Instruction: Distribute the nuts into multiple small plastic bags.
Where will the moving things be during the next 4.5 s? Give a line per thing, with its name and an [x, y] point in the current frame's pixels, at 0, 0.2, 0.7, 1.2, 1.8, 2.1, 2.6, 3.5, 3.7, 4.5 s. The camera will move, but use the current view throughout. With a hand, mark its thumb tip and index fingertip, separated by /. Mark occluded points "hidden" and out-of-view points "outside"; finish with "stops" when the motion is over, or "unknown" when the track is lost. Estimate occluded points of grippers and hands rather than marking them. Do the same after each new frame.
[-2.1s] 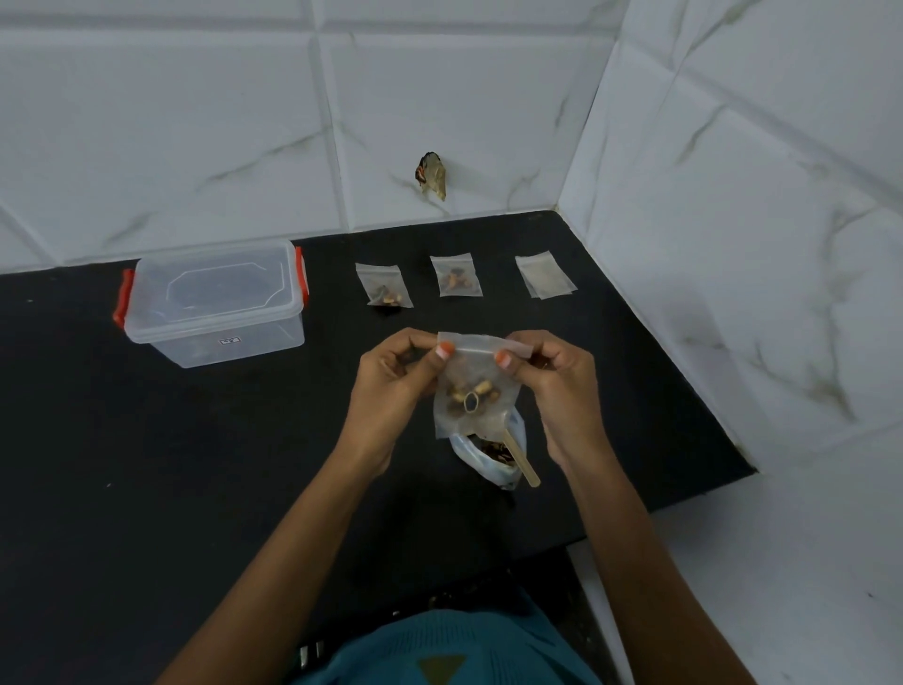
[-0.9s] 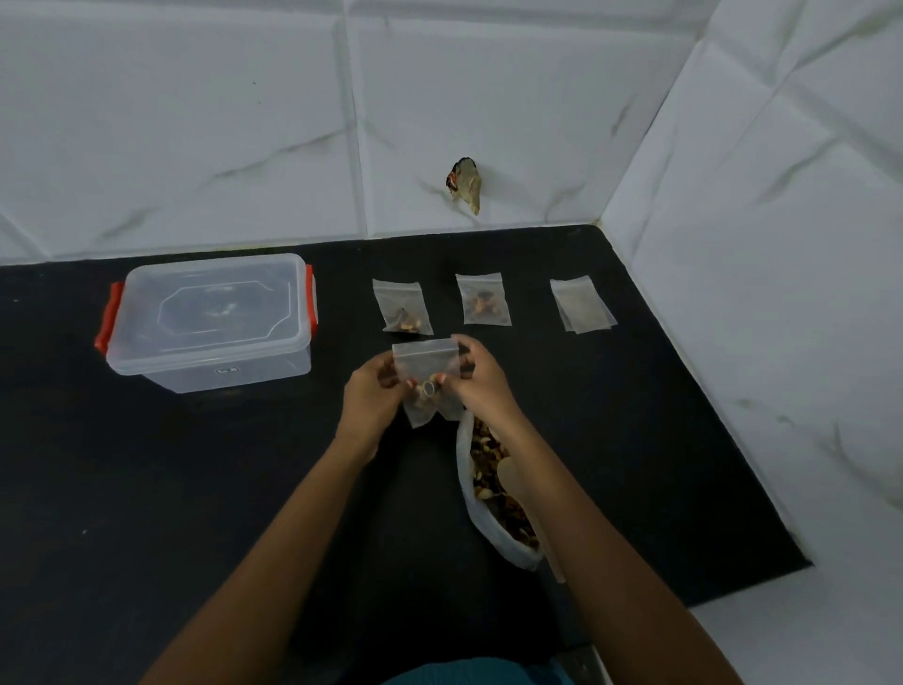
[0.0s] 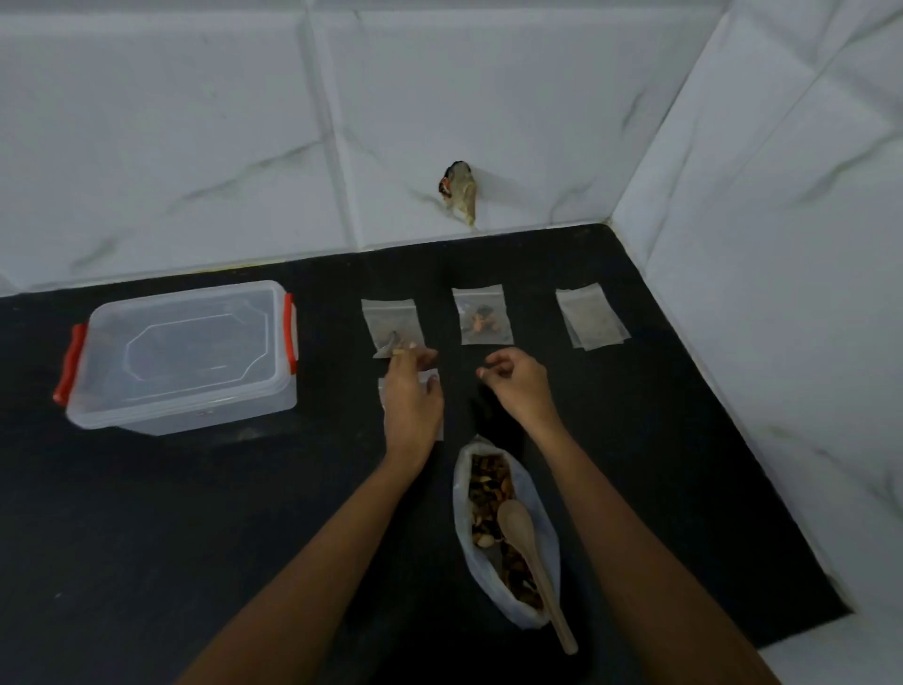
small clear zip bag: [591, 315] [591, 315] [586, 313] [591, 310] [591, 332] [554, 419] [453, 598] [382, 604] [393, 601] [452, 563]
left hand: [430, 376]/[428, 347] [511, 342]/[516, 322] [568, 323]/[562, 312] [580, 324]/[568, 305] [581, 327]/[574, 325] [542, 406]/[548, 414] [442, 568]/[448, 570] [378, 604]/[386, 604] [389, 590]/[384, 591] [480, 643]/[460, 491]
right hand: [479, 369]/[484, 357] [542, 334]/[545, 326] [601, 318]/[614, 307] [605, 317]/[617, 308] [600, 339]/[615, 328] [543, 438]/[553, 413] [499, 559]/[493, 536] [393, 612]/[394, 601] [410, 584]/[412, 577] [483, 545]/[459, 527]

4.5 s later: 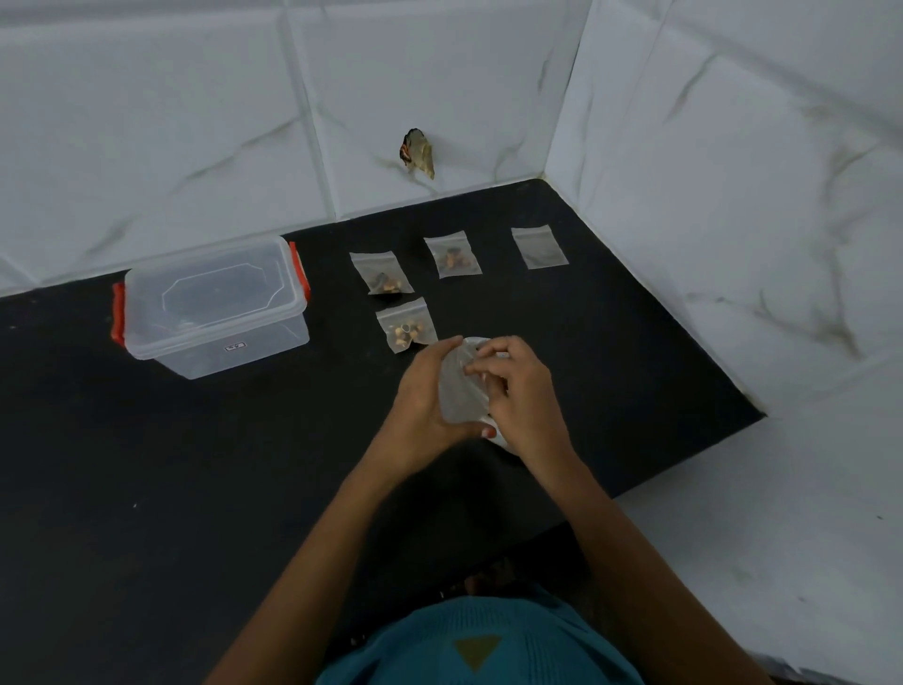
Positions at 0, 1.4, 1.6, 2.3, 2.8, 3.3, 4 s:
small clear zip bag: [463, 384] [479, 380] [475, 373] [455, 415] [457, 418] [461, 409] [464, 406]
wooden spoon: hidden hidden hidden [526, 411] [510, 390] [518, 380] [522, 377]
left hand: [493, 427]/[460, 333] [510, 391]/[500, 339] [512, 384]/[495, 337] [486, 423]/[464, 389] [486, 426]/[463, 388] [488, 417]/[461, 375] [491, 413]/[472, 381]
right hand: [483, 365]/[464, 361] [489, 394]/[459, 386] [498, 383]/[473, 379] [538, 442]/[542, 417] [528, 396]/[521, 377] [532, 382]/[525, 369] [528, 376]/[523, 365]

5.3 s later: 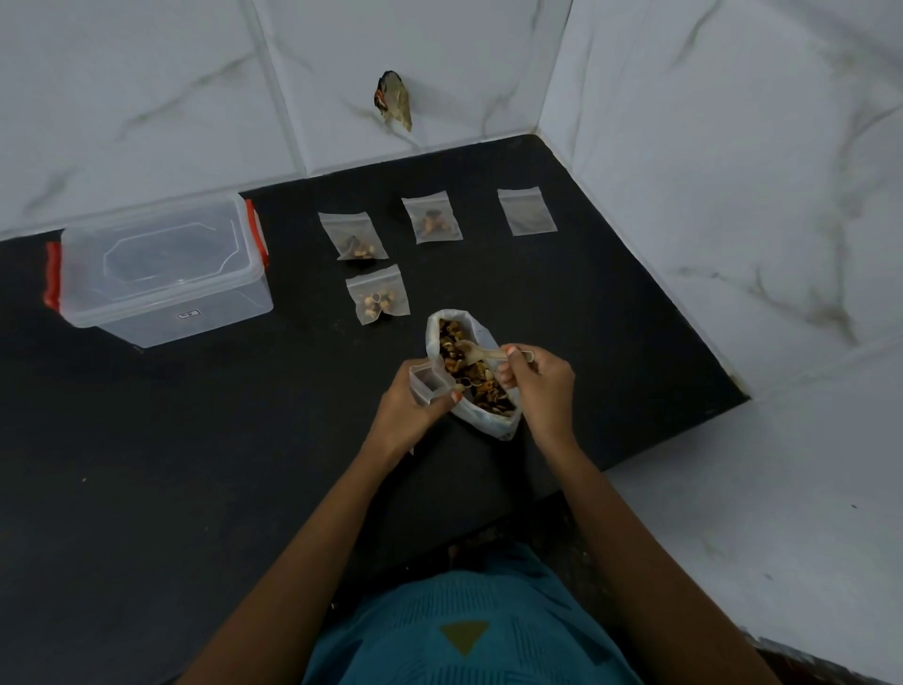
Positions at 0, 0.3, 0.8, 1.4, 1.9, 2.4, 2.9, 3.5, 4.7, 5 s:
small clear zip bag: [430, 383] [431, 383] [430, 386] [429, 386] [416, 373] [428, 354] [417, 358] [421, 352] [417, 344] [406, 360]
wooden spoon: [495, 357] [493, 355] [489, 351] [491, 349] [504, 346] [476, 351] [449, 362] [456, 361] [480, 336] [507, 345]
left hand: [460, 388]/[441, 362] [461, 390]/[441, 362] [459, 393]/[441, 363] [457, 394]/[438, 362] [449, 385]/[422, 343] [464, 365]/[434, 325] [456, 367]/[428, 328] [456, 365]/[427, 325] [451, 353]/[420, 315] [438, 366]/[409, 333]
right hand: [514, 348]/[501, 349] [514, 350]/[500, 355] [508, 345]/[496, 348] [515, 345]/[501, 348] [538, 343]/[526, 344] [499, 339]/[486, 346] [457, 366]/[447, 354] [482, 367]/[464, 353] [519, 345]/[507, 334] [533, 343]/[522, 337]

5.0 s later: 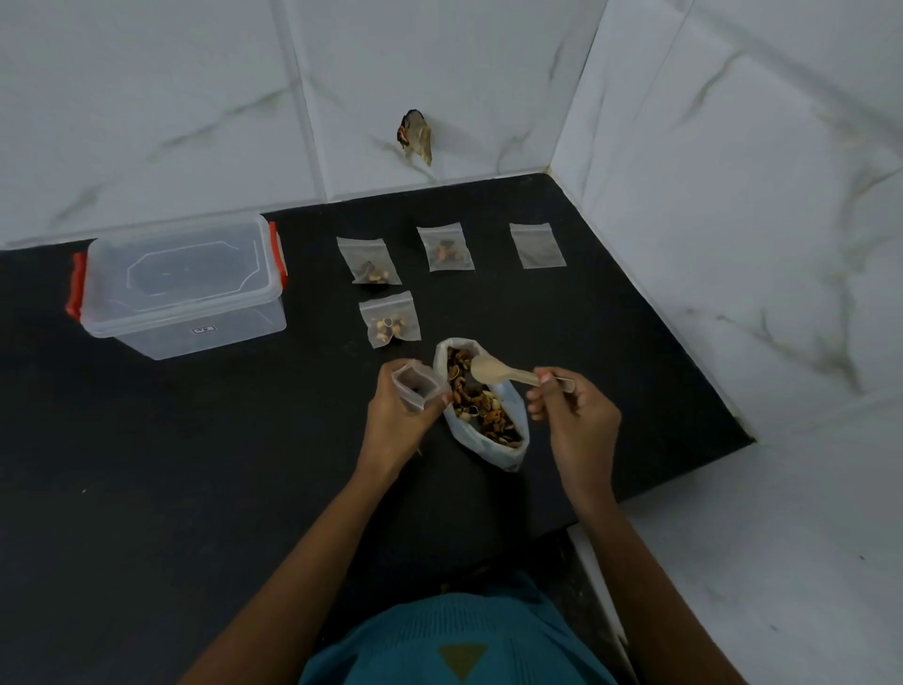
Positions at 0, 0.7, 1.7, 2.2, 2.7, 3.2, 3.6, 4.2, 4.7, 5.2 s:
small clear zip bag: [418, 386] [430, 403] stops
wooden spoon: [519, 376] [493, 396] [494, 386] [506, 386] [496, 388] [488, 386] [496, 385] [482, 381] [496, 390] [501, 385]
left hand: [449, 394]/[422, 359] [458, 413]/[438, 380] stops
right hand: [544, 376]/[534, 369] [510, 396]/[498, 393] [524, 383]/[511, 383] [527, 381]/[516, 380] [508, 379]/[497, 382] [514, 380]/[500, 384] [532, 382]/[521, 382] [492, 380]/[484, 371] [522, 387]/[510, 386] [532, 385]/[522, 384]

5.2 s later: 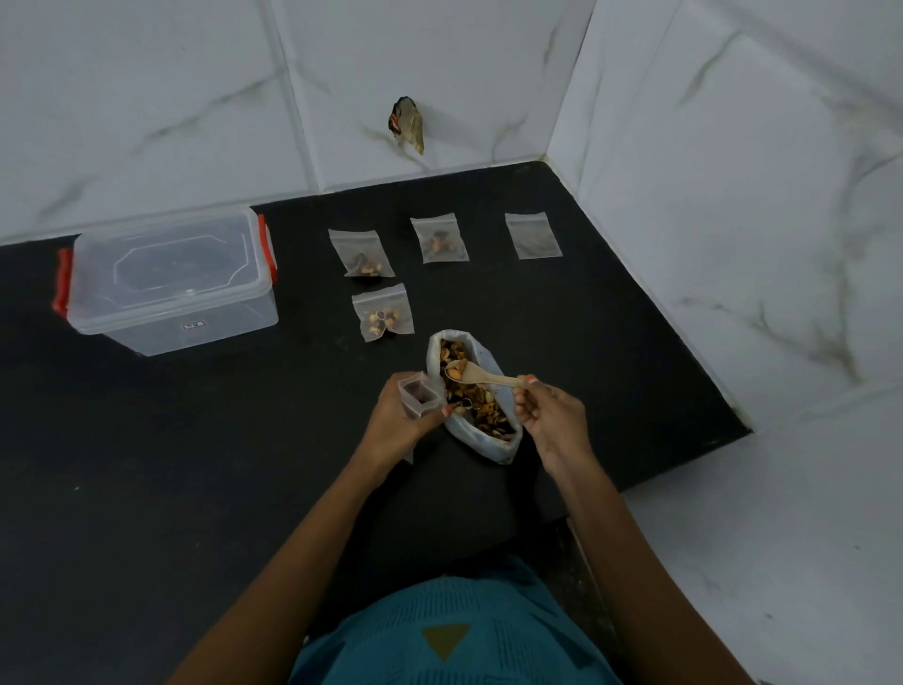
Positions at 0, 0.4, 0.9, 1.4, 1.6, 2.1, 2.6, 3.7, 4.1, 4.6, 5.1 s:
small clear zip bag: [420, 395] [425, 378] [437, 369] [436, 373] [436, 376] [444, 382] [435, 368] [427, 375] [414, 398] [429, 408] [430, 410]
wooden spoon: [494, 379] [505, 358] [470, 379] [469, 398] [472, 396] [497, 377] [460, 394] [527, 369] [513, 393] [510, 396] [507, 398]
left hand: [450, 406]/[429, 372] [457, 394]/[432, 350] [470, 385]/[442, 342] [467, 390]/[446, 346] [469, 393]/[445, 348] [478, 397]/[458, 357] [466, 390]/[447, 346] [460, 390]/[436, 347] [442, 406]/[422, 372] [453, 416]/[433, 384] [454, 418]/[433, 383]
right hand: [525, 378]/[515, 377] [550, 359]/[534, 354] [496, 398]/[478, 377] [500, 414]/[485, 397] [502, 414]/[484, 392] [524, 362]/[511, 364] [497, 421]/[482, 404] [570, 381]/[555, 370] [528, 399]/[522, 387] [519, 402]/[513, 389] [513, 397]/[506, 391]

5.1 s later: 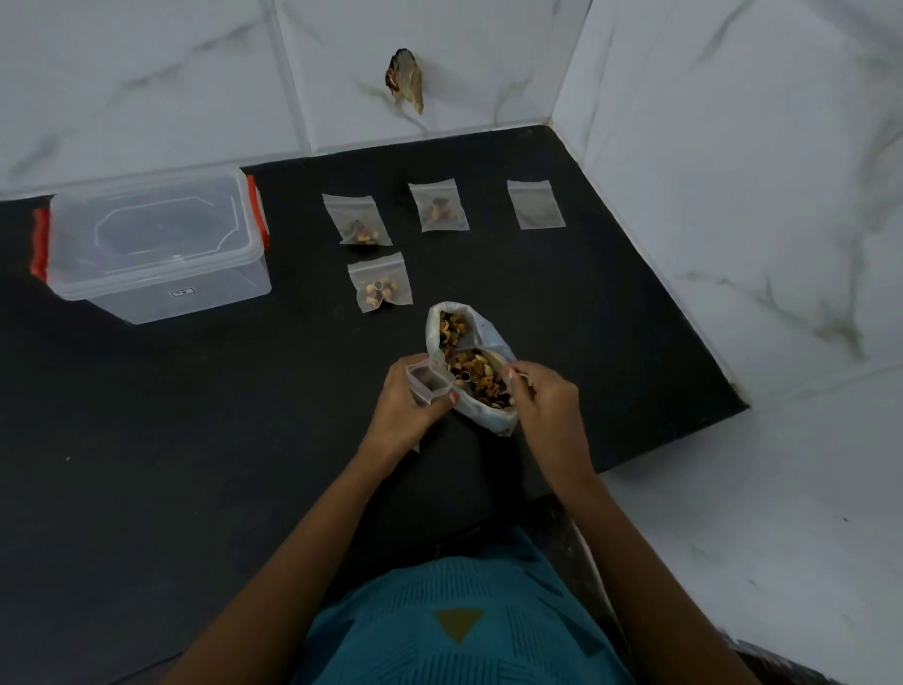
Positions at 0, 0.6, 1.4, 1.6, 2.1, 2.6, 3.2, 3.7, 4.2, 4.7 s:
small clear zip bag: [429, 383] [427, 383] [428, 386] [429, 385] [428, 384] [431, 383] [443, 352] [445, 349] [440, 344] [422, 350]
wooden spoon: [508, 371] [512, 370] [524, 366] [523, 371] [513, 374] [517, 368] [508, 354] [489, 357] [527, 336] [505, 382]
left hand: [454, 391]/[432, 355] [453, 392]/[432, 355] [454, 394]/[431, 355] [454, 395]/[431, 355] [453, 394]/[432, 354] [457, 393]/[435, 354] [476, 372]/[451, 326] [480, 365]/[452, 319] [473, 362]/[446, 316] [450, 366]/[425, 319]
right hand: [514, 371]/[507, 365] [542, 365]/[528, 365] [556, 364]/[545, 361] [553, 368]/[542, 364] [544, 374]/[531, 373] [551, 370]/[539, 368] [542, 348]/[528, 345] [505, 371]/[493, 351] [573, 339]/[557, 331] [524, 382]/[520, 376]

